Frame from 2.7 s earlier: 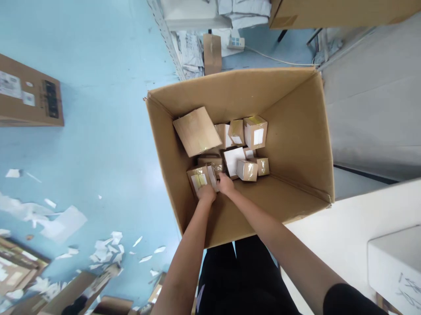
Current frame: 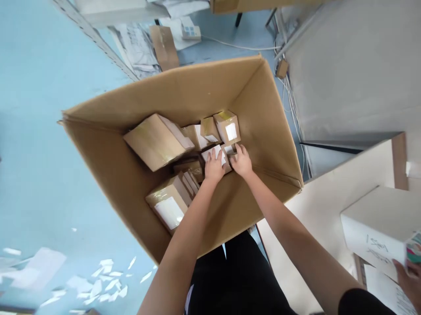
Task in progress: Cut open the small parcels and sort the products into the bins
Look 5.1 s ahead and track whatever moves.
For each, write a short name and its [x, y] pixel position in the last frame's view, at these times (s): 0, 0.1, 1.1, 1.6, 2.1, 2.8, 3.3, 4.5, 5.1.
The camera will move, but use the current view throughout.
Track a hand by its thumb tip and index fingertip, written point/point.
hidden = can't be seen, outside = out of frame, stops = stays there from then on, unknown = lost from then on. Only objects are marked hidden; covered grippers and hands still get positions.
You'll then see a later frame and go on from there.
taped cardboard parcel with white labels: [158, 142] [158, 142] [158, 142] [158, 142] [158, 142] [158, 142] [158, 142] [174, 157] [193, 143]
cardboard parcel with shiny yellow tape: hidden hidden [230, 161] [228, 155] [197, 157] [165, 226] [168, 232] stops
right hand: [232, 158]/[234, 145] [237, 154]/[239, 143] [235, 160]/[239, 150] [229, 158]/[236, 146] [211, 177]/[211, 152] [187, 250]/[175, 226] [182, 180]/[177, 151] [177, 151]/[183, 131] [207, 153]/[208, 128]

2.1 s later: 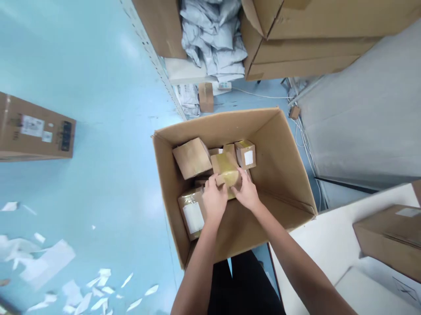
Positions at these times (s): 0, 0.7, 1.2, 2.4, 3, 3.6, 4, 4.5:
taped cardboard parcel with white labels: [192, 158] [192, 158] [192, 158] [203, 170] [225, 159] [256, 153] [403, 202] outside
cardboard parcel with shiny yellow tape: [225, 171] [191, 224] [195, 228] [195, 228] [195, 228] [195, 228] [195, 228] hidden
left hand: [223, 186]/[218, 175] [184, 260]/[189, 246] [188, 179]/[183, 159] [199, 165]/[190, 156] [219, 167]/[212, 151] [243, 181]/[234, 151] [337, 246]/[350, 200] outside
right hand: [233, 188]/[237, 168] [206, 250]/[200, 225] [215, 184]/[217, 162] [207, 165]/[213, 151] [235, 167]/[238, 150] [270, 186]/[281, 160] [370, 278]/outside outside

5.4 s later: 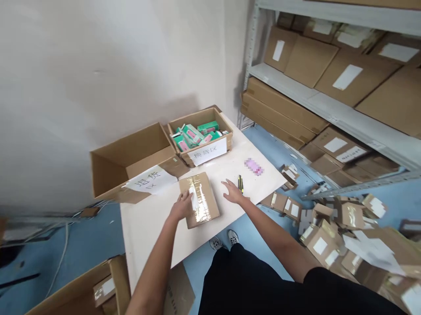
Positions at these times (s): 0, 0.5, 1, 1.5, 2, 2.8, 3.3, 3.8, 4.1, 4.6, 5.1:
taped cardboard parcel with white labels: [178, 212] [199, 200] [201, 199] [207, 194] [206, 193] [212, 192] stops
black and yellow utility knife: [241, 184] [241, 184] [230, 177] [202, 182] [202, 182] [232, 198] [227, 173] [233, 180] [230, 179] [233, 187] [233, 183]
right hand: [226, 196]/[222, 183] [241, 186]/[245, 182] [227, 183]/[230, 178] [202, 184]/[201, 177] [202, 188]/[201, 178] [234, 205]/[231, 195] [224, 183]/[227, 169] [235, 183]/[230, 177] [233, 184]/[228, 178] [238, 191]/[232, 185] [226, 191]/[234, 177]

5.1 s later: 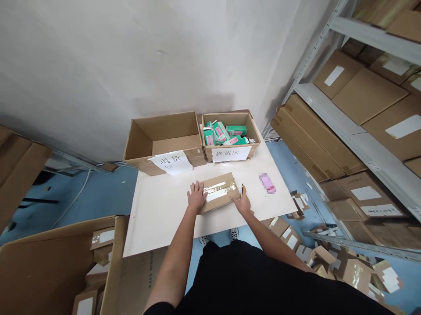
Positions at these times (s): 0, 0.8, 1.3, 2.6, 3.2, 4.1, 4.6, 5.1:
taped cardboard parcel with white labels: [218, 192] [208, 188] [215, 198] hidden hidden [214, 199] [230, 194] [210, 194]
black and yellow utility knife: [241, 192] [229, 183] [245, 184] [243, 199] [241, 195] [241, 199] [250, 183] [234, 193]
left hand: [207, 191]/[203, 183] [202, 209]/[204, 191] [227, 206]/[222, 193] unknown
right hand: [232, 196]/[244, 186] [221, 194]/[231, 180] [243, 182]/[242, 178] [241, 199]/[241, 200] [241, 198]/[241, 199] [236, 201]/[240, 200] [244, 178]/[247, 181] [233, 185]/[231, 189]

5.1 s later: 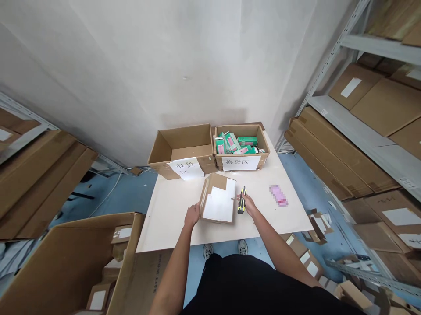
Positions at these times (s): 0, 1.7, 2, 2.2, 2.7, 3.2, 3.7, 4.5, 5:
taped cardboard parcel with white labels: [218, 199] [193, 203] [193, 201] [195, 200] [202, 204] [203, 202] [203, 204] [205, 198] [206, 199]
black and yellow utility knife: [242, 200] hidden hidden [224, 212] [237, 201] [230, 199] [232, 205] [238, 194] [223, 209]

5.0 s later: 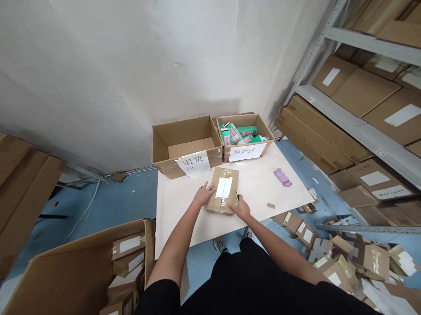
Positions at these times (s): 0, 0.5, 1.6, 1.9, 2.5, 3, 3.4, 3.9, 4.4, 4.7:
taped cardboard parcel with white labels: [222, 190] [216, 197] hidden hidden [222, 194] [225, 194] [234, 195] [237, 197] [242, 195] [242, 196]
black and yellow utility knife: [237, 198] [246, 173] [250, 203] [251, 206] [261, 193] [264, 185] stops
left hand: [210, 199]/[218, 187] [221, 219]/[222, 197] unknown
right hand: [231, 203]/[238, 194] [238, 179]/[244, 173] [242, 198]/[245, 199] [244, 202]/[247, 202] [258, 193]/[260, 193] [245, 191]/[248, 183] [242, 184]/[242, 175] [237, 186]/[243, 173] [256, 181]/[251, 173] [258, 187]/[255, 178]

